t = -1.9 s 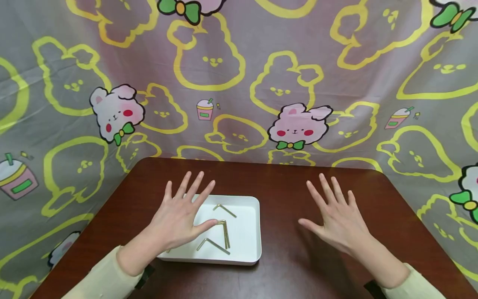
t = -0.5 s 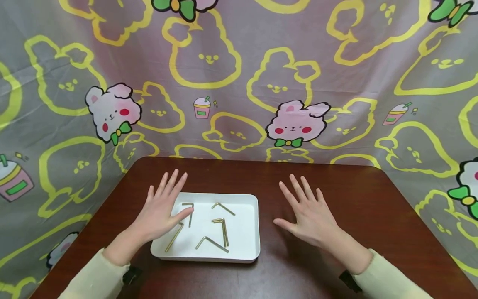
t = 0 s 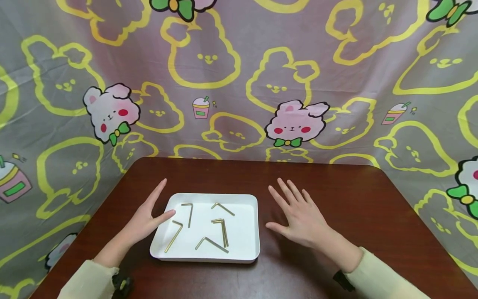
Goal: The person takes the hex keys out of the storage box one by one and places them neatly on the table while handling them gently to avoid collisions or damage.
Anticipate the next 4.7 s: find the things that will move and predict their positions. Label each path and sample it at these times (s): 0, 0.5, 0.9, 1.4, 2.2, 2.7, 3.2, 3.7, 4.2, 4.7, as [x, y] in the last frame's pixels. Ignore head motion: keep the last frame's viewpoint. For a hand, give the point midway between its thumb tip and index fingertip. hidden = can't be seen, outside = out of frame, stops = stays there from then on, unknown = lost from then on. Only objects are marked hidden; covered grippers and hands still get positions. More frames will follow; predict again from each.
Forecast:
left hand: [169, 196] [166, 204] [169, 212] stops
right hand: [268, 206] [264, 208] [263, 208] [260, 207] [227, 194] [215, 195] [215, 203] [214, 212] [217, 219] [218, 220]

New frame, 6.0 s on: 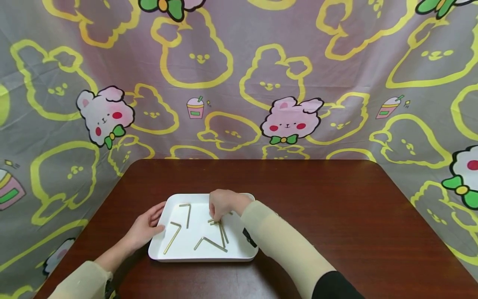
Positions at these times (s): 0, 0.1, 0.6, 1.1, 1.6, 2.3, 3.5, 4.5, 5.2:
brass L-shaped hex key: [224, 228] [224, 229] [218, 226] [222, 214] [229, 209] [250, 197] [284, 198] [287, 203] [287, 203]
right hand: [216, 218] [215, 218] [208, 216] [212, 205] [220, 199] [242, 187] [278, 187] [282, 193] [282, 194]

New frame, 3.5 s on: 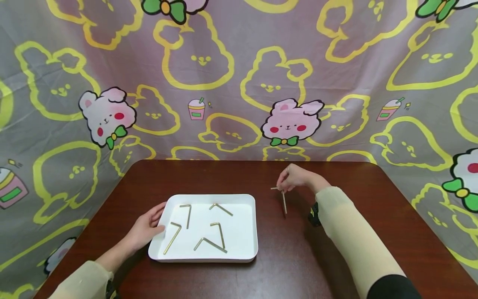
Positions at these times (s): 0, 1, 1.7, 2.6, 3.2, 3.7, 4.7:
right hand: [278, 189] [282, 195] [282, 196] [282, 196] [276, 189] [258, 187] [233, 197]

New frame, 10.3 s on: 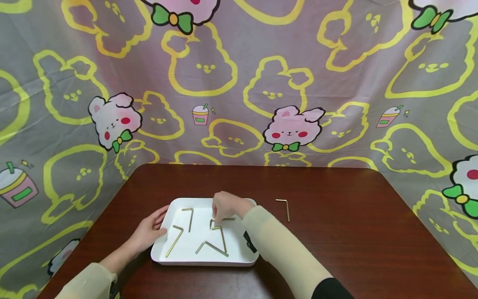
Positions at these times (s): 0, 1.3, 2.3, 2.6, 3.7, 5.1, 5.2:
brass L-shaped hex key: [222, 219] [222, 200] [273, 189] [287, 192] [306, 207] stops
right hand: [217, 221] [218, 202] [270, 191] [284, 192] [303, 204] stops

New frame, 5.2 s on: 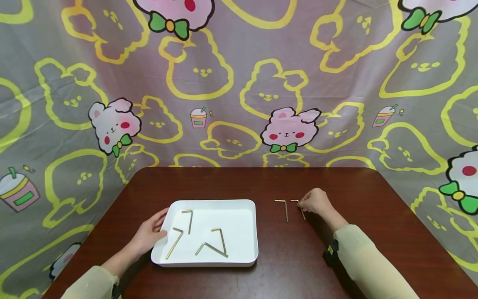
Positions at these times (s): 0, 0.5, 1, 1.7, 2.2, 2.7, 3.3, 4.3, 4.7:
brass L-shaped hex key: [222, 239] [222, 239] [222, 239] [222, 239] [222, 239] [222, 238] [225, 238] [226, 238] [232, 221]
right hand: [300, 207] [298, 202] [269, 198] [219, 215] [209, 229] [212, 230] [214, 231] [217, 228] [224, 213]

